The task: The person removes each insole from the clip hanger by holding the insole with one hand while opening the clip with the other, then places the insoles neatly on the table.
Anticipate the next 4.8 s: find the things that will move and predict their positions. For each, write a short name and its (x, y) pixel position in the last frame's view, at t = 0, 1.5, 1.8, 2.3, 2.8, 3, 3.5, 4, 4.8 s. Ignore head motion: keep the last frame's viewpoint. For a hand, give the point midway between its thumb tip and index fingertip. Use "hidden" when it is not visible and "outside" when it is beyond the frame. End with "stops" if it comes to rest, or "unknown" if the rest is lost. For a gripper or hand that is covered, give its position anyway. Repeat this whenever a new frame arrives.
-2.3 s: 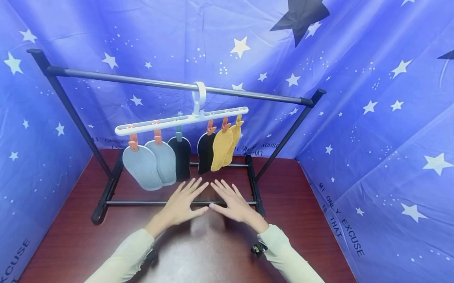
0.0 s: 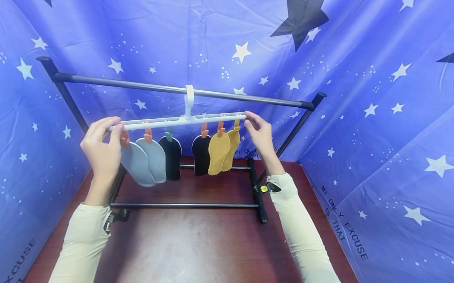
yellow insole: (233, 148) (233, 148) (233, 148) (233, 148) (233, 148) (233, 168) (232, 166) (235, 164) (245, 161)
left hand: (124, 119) (144, 121) (191, 134) (233, 148) (240, 142) (241, 140) (242, 139) (245, 135) (246, 132)
right hand: (252, 116) (254, 127) (254, 135) (250, 152) (243, 162) (241, 165) (240, 166) (245, 163) (253, 164)

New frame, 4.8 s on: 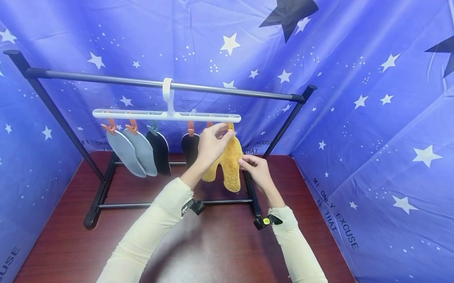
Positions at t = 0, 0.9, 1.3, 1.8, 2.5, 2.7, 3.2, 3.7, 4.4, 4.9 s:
yellow insole: (231, 161) (232, 167) (224, 169) (225, 168) (224, 166) (224, 166) (224, 167) (223, 165) (221, 164) (220, 163)

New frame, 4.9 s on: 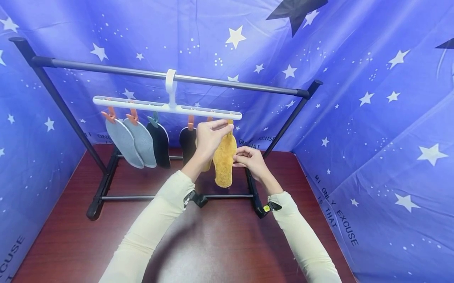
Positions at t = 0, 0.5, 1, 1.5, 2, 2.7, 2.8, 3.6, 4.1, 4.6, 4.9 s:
yellow insole: (224, 159) (225, 160) (226, 161) (228, 162) (233, 163) (241, 159) (242, 158) (259, 153) (272, 152) (285, 155) (286, 159)
right hand: (239, 156) (240, 157) (241, 159) (243, 159) (248, 160) (257, 157) (259, 156) (277, 151) (290, 149) (300, 151) (301, 154)

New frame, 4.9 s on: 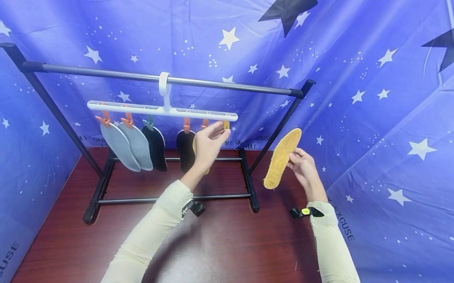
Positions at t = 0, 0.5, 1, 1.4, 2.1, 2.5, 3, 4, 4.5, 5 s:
yellow insole: (282, 158) (275, 167) (271, 173) (267, 180) (266, 185) (262, 189) (264, 191) stops
right hand: (296, 153) (292, 162) (287, 170) (284, 175) (280, 181) (278, 185) (277, 188) (277, 191) stops

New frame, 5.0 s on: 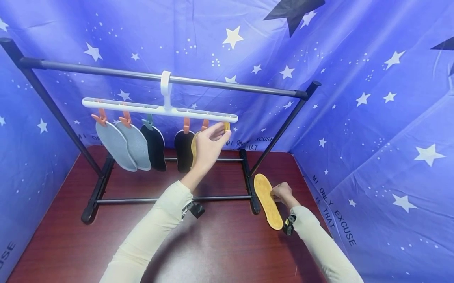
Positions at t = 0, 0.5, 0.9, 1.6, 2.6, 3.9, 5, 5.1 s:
yellow insole: (268, 201) (268, 201) (268, 202) (268, 202) (268, 182) stops
yellow insole: (194, 146) (194, 146) (194, 146) (194, 146) (194, 146) (209, 152) (211, 158) (211, 158)
left hand: (233, 128) (234, 128) (235, 128) (235, 128) (218, 126) (213, 124) stops
right hand: (278, 195) (279, 196) (279, 196) (280, 196) (275, 176) (223, 146) (226, 152) (226, 152)

